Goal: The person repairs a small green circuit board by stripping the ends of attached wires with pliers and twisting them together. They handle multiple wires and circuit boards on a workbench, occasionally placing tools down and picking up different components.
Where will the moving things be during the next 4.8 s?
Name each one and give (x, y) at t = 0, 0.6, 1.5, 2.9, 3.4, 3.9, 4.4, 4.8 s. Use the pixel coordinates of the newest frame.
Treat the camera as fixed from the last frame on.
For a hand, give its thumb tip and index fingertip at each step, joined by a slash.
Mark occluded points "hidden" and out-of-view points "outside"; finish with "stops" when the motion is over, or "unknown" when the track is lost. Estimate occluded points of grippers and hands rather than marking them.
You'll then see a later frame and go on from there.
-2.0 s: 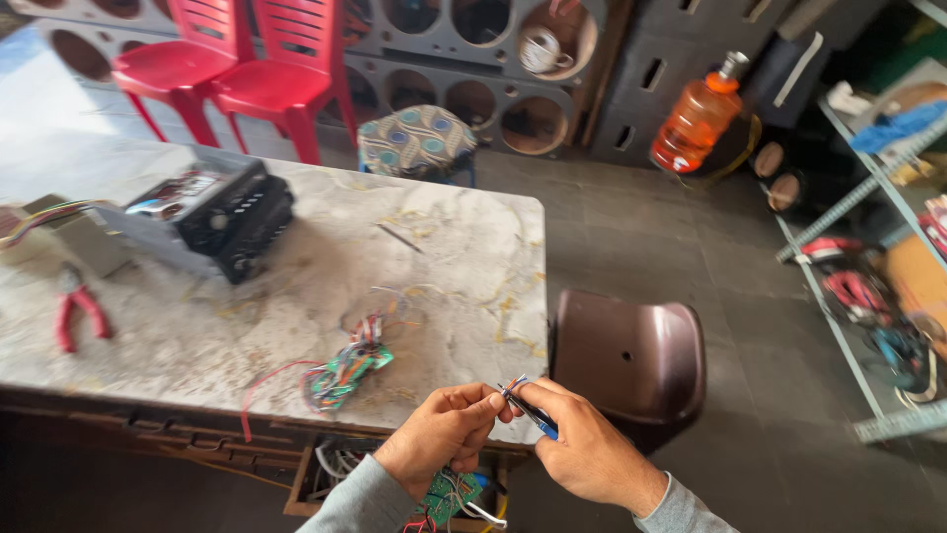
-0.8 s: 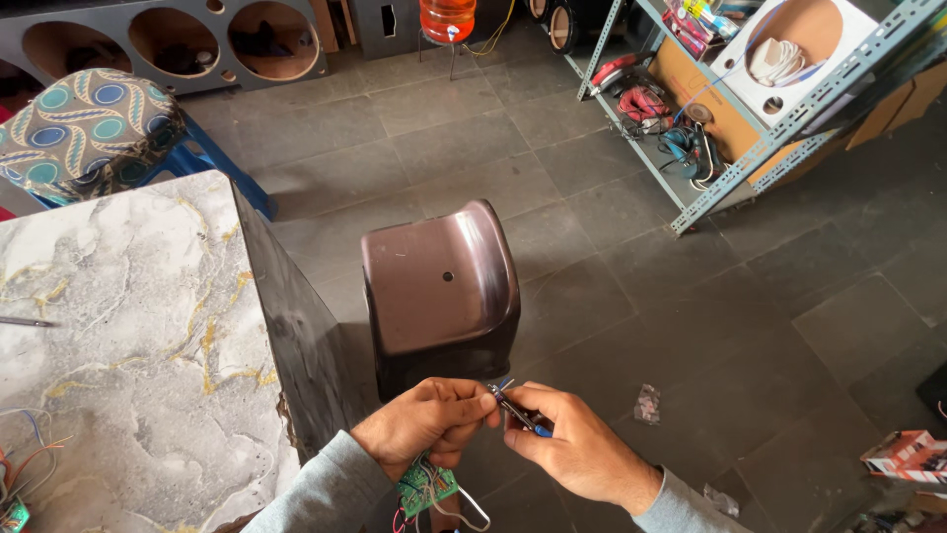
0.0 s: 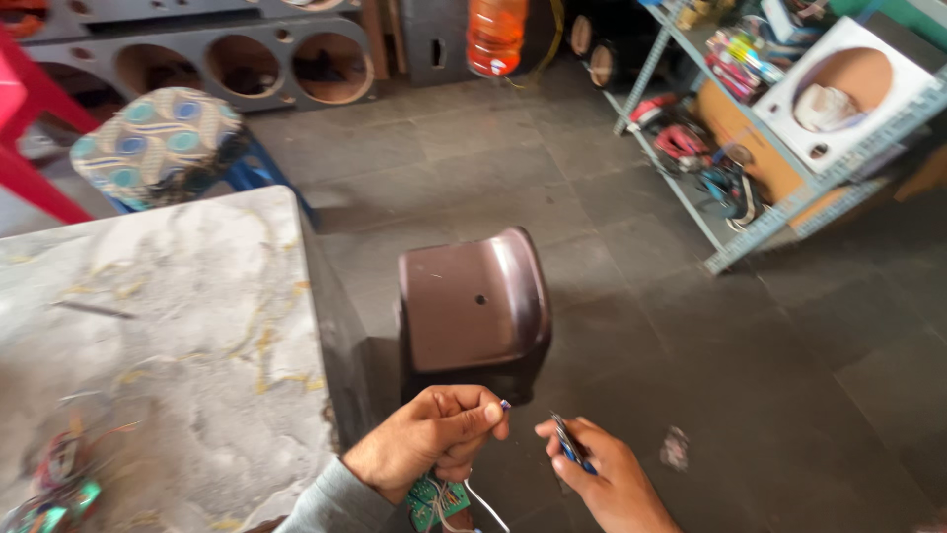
blue-handled wire stripping pliers: (571, 446) (375, 425) (227, 404) (236, 468) stops
small green circuit board with wires: (435, 502) (201, 397) (87, 354) stops
green circuit board with long multicolored wires: (74, 500) (74, 500) (74, 500) (16, 524) (40, 460) outside outside outside
left hand: (494, 410)/(495, 436) (194, 316)/(212, 322) (74, 312)/(97, 314) outside outside outside/(39, 448) outside outside
right hand: (557, 464)/(544, 436) (370, 434)/(362, 404) (240, 486)/(227, 430) (65, 470)/(67, 456) (86, 432)/(88, 435) outside/(9, 477) (92, 524)/(96, 501) (107, 512)/(105, 522)

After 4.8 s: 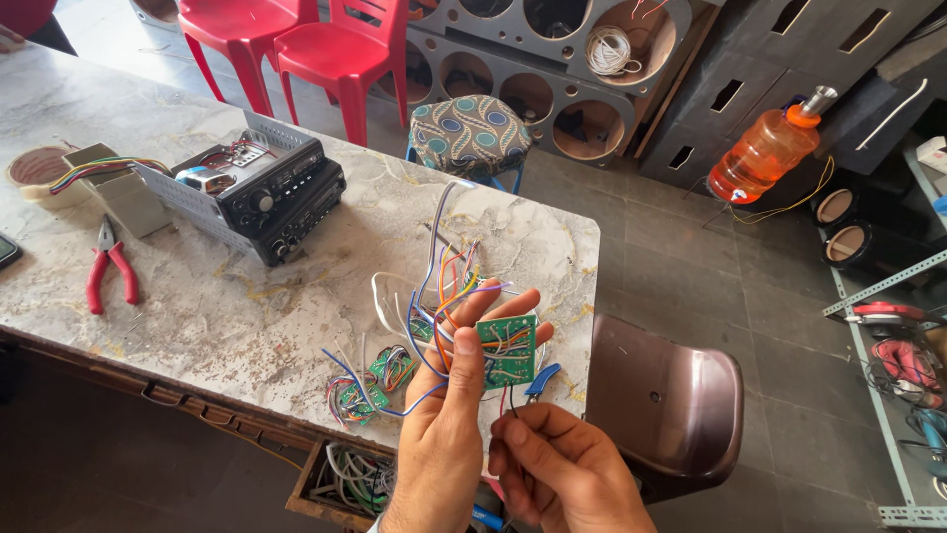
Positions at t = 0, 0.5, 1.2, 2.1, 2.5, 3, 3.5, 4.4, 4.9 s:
green circuit board with long multicolored wires: (506, 351) (517, 369) (521, 380) (516, 384) (518, 386) (493, 382) (454, 401) (479, 390) (548, 403)
left hand: (458, 332)/(495, 289) (468, 345)/(504, 299) (480, 362)/(512, 315) (467, 362)/(502, 317) (468, 365)/(504, 320) (442, 360)/(486, 318) (425, 388)/(476, 333) (446, 369)/(468, 356) (506, 365)/(540, 354)
right hand: (519, 427)/(501, 430) (512, 443)/(501, 452) (516, 428)/(504, 439) (511, 440)/(498, 443) (518, 432)/(502, 441) (555, 436)/(571, 409) (461, 423)/(462, 385) (556, 364)/(556, 353) (716, 457)/(704, 440)

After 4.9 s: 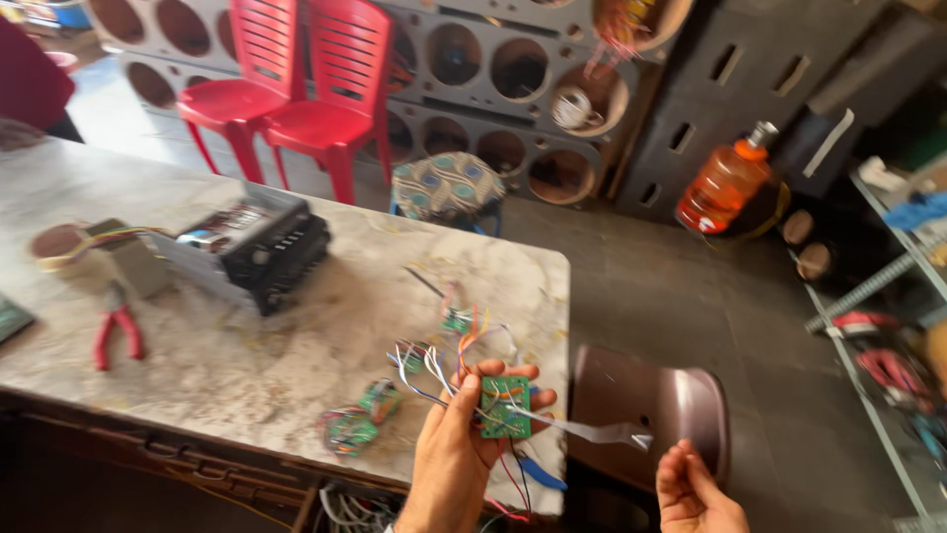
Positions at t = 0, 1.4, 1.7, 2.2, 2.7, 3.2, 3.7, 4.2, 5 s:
green circuit board with long multicolored wires: (505, 406) (554, 424) (553, 431) (521, 403) (577, 430) (563, 427) (597, 472) (595, 518) (579, 506)
left hand: (469, 378)/(500, 366) (529, 400)/(555, 391) (541, 416)/(550, 392) (529, 402)/(539, 367) (553, 408)/(566, 383) (560, 407)/(565, 379) (606, 469)/(587, 403) outside/(606, 492) (564, 463)/(577, 480)
right hand: (696, 461)/(683, 446) (571, 408)/(575, 397) (585, 412)/(589, 384) (666, 428)/(665, 414) (710, 416)/(714, 404) (604, 465)/(600, 457) (706, 450)/(714, 424) (626, 495)/(590, 457) (603, 493)/(584, 465)

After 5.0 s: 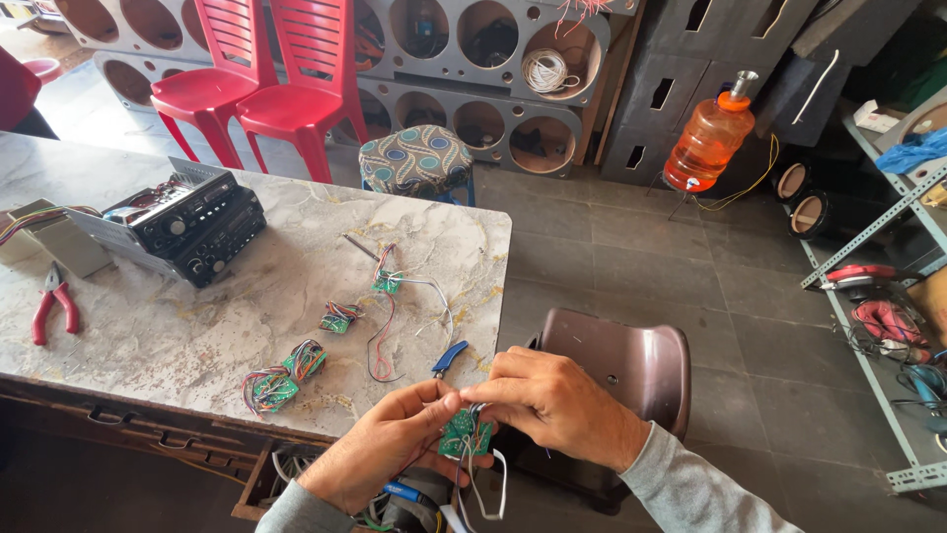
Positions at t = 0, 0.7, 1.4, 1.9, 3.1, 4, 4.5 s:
green circuit board with long multicolored wires: (465, 434) (400, 415) (327, 379) (323, 381) (325, 380) (318, 378) (310, 378)
left hand: (452, 395)/(474, 413) (393, 378)/(411, 396) (323, 345)/(344, 361) (323, 347)/(343, 360) (320, 344)/(342, 355) (318, 350)/(337, 354) (308, 351)/(331, 354)
right hand: (487, 421)/(467, 394) (419, 400)/(405, 378) (340, 354)/(340, 352) (328, 365)/(335, 349) (338, 358)/(341, 356) (372, 349)/(372, 346) (353, 356)/(329, 307)

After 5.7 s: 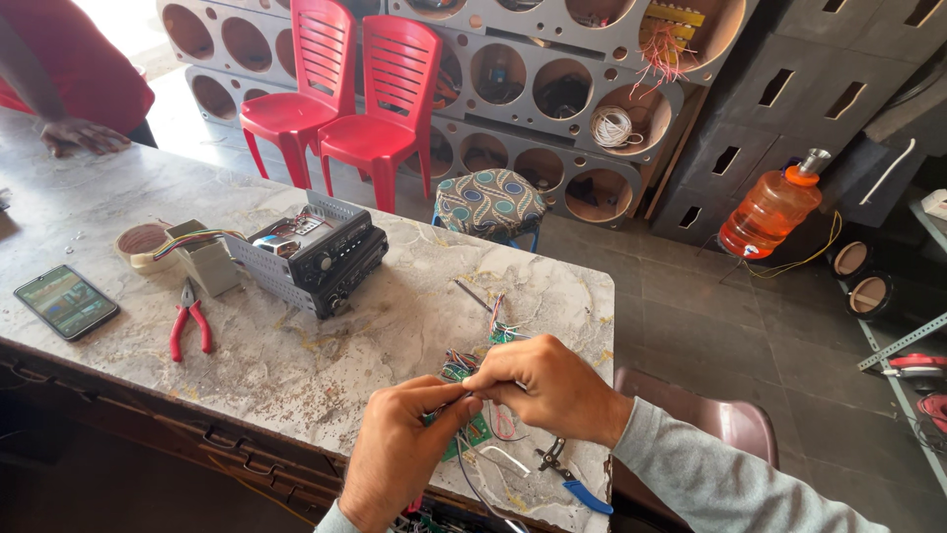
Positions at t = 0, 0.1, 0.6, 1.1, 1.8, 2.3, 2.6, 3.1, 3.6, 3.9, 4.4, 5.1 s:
green circuit board with long multicolored wires: (465, 429) (464, 429) (438, 431) (461, 474) (478, 410) (500, 417) (497, 430) (500, 434) (506, 431) (519, 423) (519, 421) (532, 409)
left hand: (474, 402)/(472, 391) (474, 402)/(473, 392) (446, 405)/(444, 399) (450, 432)/(485, 442) (449, 400)/(465, 380) (467, 443)/(472, 423) (461, 458)/(466, 436) (461, 450)/(466, 433) (464, 439)/(476, 423) (478, 440)/(488, 419) (480, 435)/(490, 416) (490, 436)/(502, 414)
right hand: (481, 397)/(469, 387) (480, 397)/(468, 389) (472, 395)/(465, 391) (461, 417)/(453, 413) (463, 438)/(471, 403) (479, 450)/(483, 421) (478, 461)/(482, 438) (474, 468)/(482, 443) (481, 460)/(491, 435) (492, 454)/(500, 433) (497, 444)/(522, 442) (501, 447)/(510, 422)

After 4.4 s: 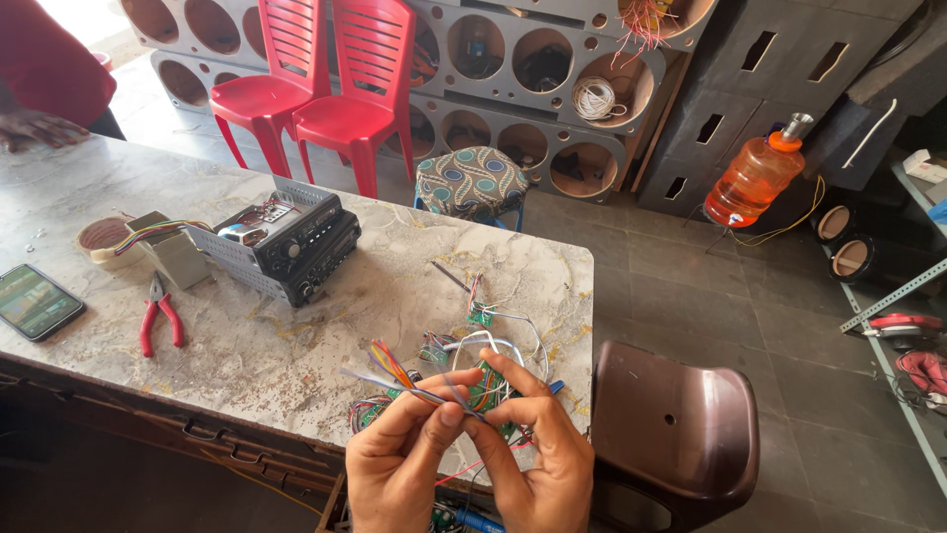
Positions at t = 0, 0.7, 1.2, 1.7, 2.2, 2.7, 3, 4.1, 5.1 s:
green circuit board with long multicolored wires: (490, 395) (503, 383) (510, 379) (509, 388) (527, 387) (530, 391) (539, 386) (511, 402) (415, 385)
left hand: (453, 411)/(463, 392) (462, 412)/(474, 390) (472, 411)/(486, 384) (475, 400)/(488, 385) (486, 408)/(502, 384) (502, 403)/(508, 374) (520, 392)/(517, 366) (522, 369)/(527, 361) (432, 345)/(445, 340)
right hand: (467, 419)/(492, 415) (471, 422)/(480, 397) (479, 411)/(484, 390) (479, 419)/(490, 391) (490, 416)/(498, 396) (500, 417)/(511, 396) (515, 406)/(525, 385) (581, 377)/(572, 346) (454, 343)/(441, 334)

